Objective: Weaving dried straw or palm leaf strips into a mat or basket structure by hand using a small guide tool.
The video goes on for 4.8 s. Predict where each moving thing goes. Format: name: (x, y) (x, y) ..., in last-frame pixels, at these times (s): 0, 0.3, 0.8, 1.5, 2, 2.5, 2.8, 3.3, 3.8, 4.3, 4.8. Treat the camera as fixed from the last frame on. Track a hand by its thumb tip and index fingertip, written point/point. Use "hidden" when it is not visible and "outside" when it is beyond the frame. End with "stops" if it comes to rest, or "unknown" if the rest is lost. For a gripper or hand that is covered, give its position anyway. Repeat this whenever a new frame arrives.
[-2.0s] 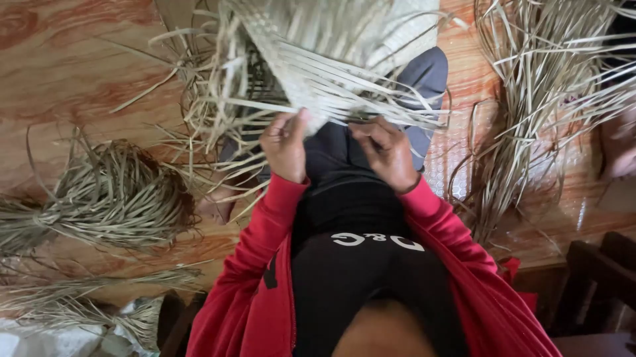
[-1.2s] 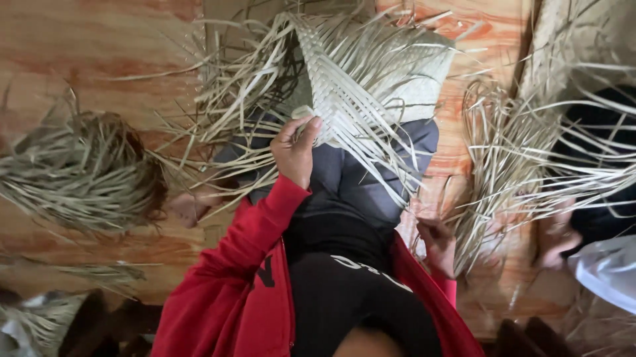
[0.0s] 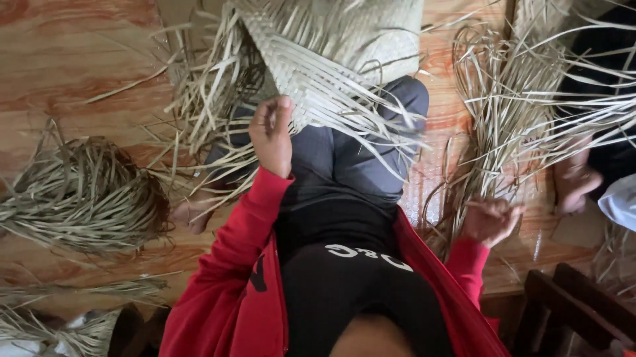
partly woven straw basket: (316, 58) (327, 67) (326, 75) (327, 74) (326, 77) (326, 78) (323, 80) (323, 81) (323, 83) stops
small metal weaving guide tool: hidden (378, 172) (347, 144) (344, 142) (343, 140) (342, 139) (339, 140) (334, 137) (337, 138) (339, 141) (342, 143)
left hand: (288, 95)/(292, 102) (314, 111)/(320, 121) (299, 110)/(304, 119) (333, 125)/(316, 122) (317, 134)/(318, 125) (319, 134)/(319, 128) (321, 133)/(315, 142) (322, 143)/(322, 142) (319, 142)/(323, 134) (320, 141)/(327, 142) (321, 136)/(324, 148)
right hand: (523, 206)/(510, 211) (388, 182)/(389, 176) (360, 149)/(356, 147) (355, 141)/(350, 139) (362, 142)/(353, 136) (357, 141)/(350, 134) (353, 147)/(347, 141) (357, 147)/(348, 139) (365, 148)/(349, 143) (361, 153)/(351, 147) (359, 151)/(356, 145)

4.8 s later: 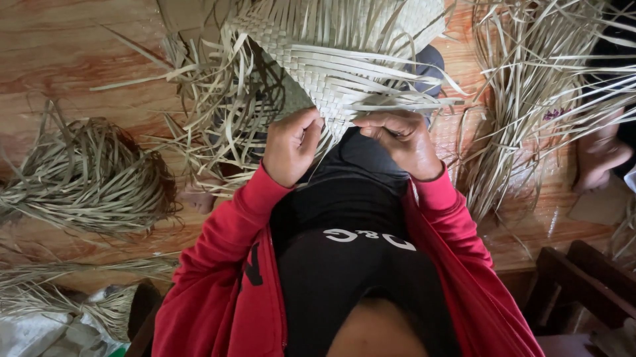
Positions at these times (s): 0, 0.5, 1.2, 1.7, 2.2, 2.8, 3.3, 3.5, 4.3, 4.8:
partly woven straw basket: (323, 58) (326, 54) (329, 47) (330, 39) (329, 40) (332, 45) stops
long dried straw strip: hidden hidden (327, 140) (231, 207) (304, 157) hidden hidden hidden hidden hidden
left hand: (318, 116)/(322, 130) (321, 121)/(322, 136) (323, 138)/(332, 143) (113, 293)/(119, 277) (301, 143)/(313, 129) (319, 111)/(316, 105) (319, 115)/(316, 108) (320, 115)/(316, 109) (324, 114)/(311, 109) (324, 115)/(315, 120)
right hand: (362, 130)/(358, 124) (354, 132)/(356, 125) (350, 123)/(358, 115) (351, 113)/(359, 107) (346, 113)/(354, 105) (349, 120)/(355, 111) (348, 121)/(354, 114) (348, 120)/(353, 113) (342, 122)/(351, 116) (350, 122)/(351, 119)

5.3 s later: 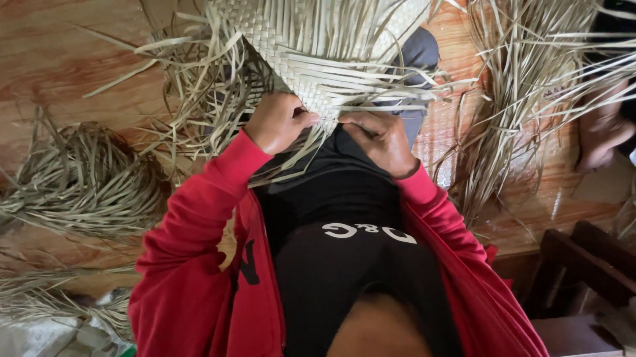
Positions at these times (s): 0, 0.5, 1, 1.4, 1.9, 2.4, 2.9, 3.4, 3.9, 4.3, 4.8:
partly woven straw basket: (318, 48) (319, 47) (300, 42) (303, 34) (296, 36) (289, 30) (276, 18) (271, 11) (287, 14) (291, 16) (299, 14)
small metal weaving guide tool: hidden hidden hidden hidden hidden hidden hidden hidden hidden (311, 93) (307, 106)
left hand: (317, 120)/(302, 126) (314, 105)/(303, 105) (293, 118)/(277, 110) (293, 108)/(291, 112) (297, 112)/(290, 115) (273, 97)/(269, 96) (258, 87)/(245, 73) (243, 79)/(234, 68) (261, 79)/(249, 71) (278, 89)/(257, 74) (288, 84)/(277, 79)
right hand: (344, 125)/(342, 121) (346, 119)/(341, 115) (314, 131)/(313, 131) (321, 132)/(320, 135) (319, 131)/(319, 135) (353, 139)/(350, 140) (442, 188)/(440, 179) (502, 152)/(494, 145) (399, 132)/(405, 123) (292, 102)/(302, 94) (294, 107)/(302, 107)

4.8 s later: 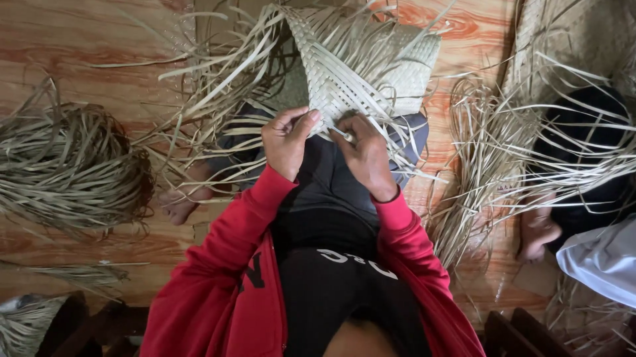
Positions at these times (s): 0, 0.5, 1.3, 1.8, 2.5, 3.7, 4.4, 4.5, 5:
partly woven straw basket: (343, 67) (340, 65) (356, 75) stops
small metal weaving guide tool: (340, 133) (359, 134) (363, 157) (361, 158) (375, 170) (371, 168) (368, 170) (370, 166) (368, 163)
left hand: (322, 113)/(312, 108) (326, 118)/(312, 96) (348, 138)/(347, 132) (344, 141)/(345, 138) (369, 163)/(369, 161) (348, 160)/(346, 153) (347, 163)/(347, 162) (343, 160)/(343, 158) (342, 153)/(342, 151)
right hand: (329, 131)/(336, 133) (359, 142)/(353, 133) (356, 166)/(365, 156) (373, 165)/(367, 166) (378, 169)/(383, 168) (381, 174)/(387, 167) (377, 176)/(380, 169) (378, 175)/(387, 166) (380, 169)/(389, 165)

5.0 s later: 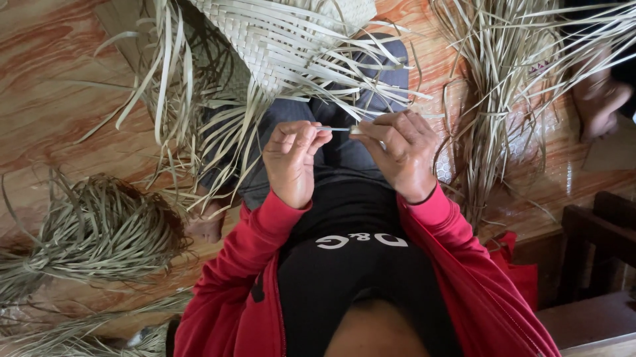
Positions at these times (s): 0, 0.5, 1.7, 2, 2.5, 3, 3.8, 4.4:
partly woven straw basket: (275, 40) (275, 40) (275, 40) (275, 40) (275, 40) (275, 40) (300, 44) (301, 49)
small metal weaving guide tool: (341, 130) (336, 124) (330, 125) (337, 125) (336, 132) (337, 132) (347, 126) (335, 110)
left hand: (311, 130)/(311, 127) (311, 121)/(309, 115) (311, 115)/(308, 116) (318, 118)/(313, 116) (342, 136)/(339, 131) (317, 132)/(313, 125) (316, 103)/(308, 95) (306, 117)/(295, 103)
right hand: (354, 131)/(359, 125) (349, 125)/(351, 122) (342, 130)/(338, 121) (348, 135)/(344, 127) (353, 138)/(351, 131) (351, 138)/(351, 127) (368, 132)/(360, 129) (350, 118)/(342, 113)

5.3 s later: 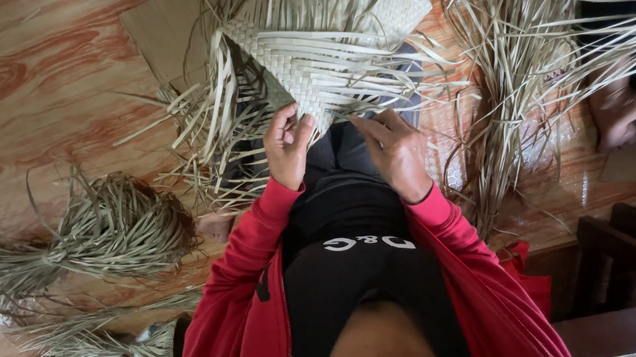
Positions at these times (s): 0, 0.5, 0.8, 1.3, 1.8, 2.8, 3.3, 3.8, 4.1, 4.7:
partly woven straw basket: (306, 58) (296, 60) (299, 63) (301, 65) (301, 65) (301, 70) (301, 74) (302, 70) (299, 67) (302, 52)
small metal weaving guide tool: (346, 117) (331, 117) (327, 119) (327, 119) (331, 119) (332, 124) (335, 125) hidden hidden hidden
long dried straw strip: hidden hidden hidden hidden hidden hidden hidden (313, 125) (316, 129) (260, 191)
left hand: (313, 117)/(303, 109) (311, 113)/(300, 118) (316, 121)/(306, 124) (314, 122)/(307, 129) (310, 119)/(309, 124) (307, 126)/(311, 131) (305, 128)/(312, 131) (298, 123)/(302, 118) (310, 130)/(301, 122) (254, 225)/(258, 224)
right hand: (362, 126)/(351, 121) (349, 120)/(337, 121) (346, 124)/(335, 121) (360, 126)/(334, 121) (357, 127)/(332, 122) (351, 125)/(340, 128) (353, 129)/(346, 129) (338, 133)/(348, 124) (335, 131)/(345, 121) (329, 114)/(338, 106)

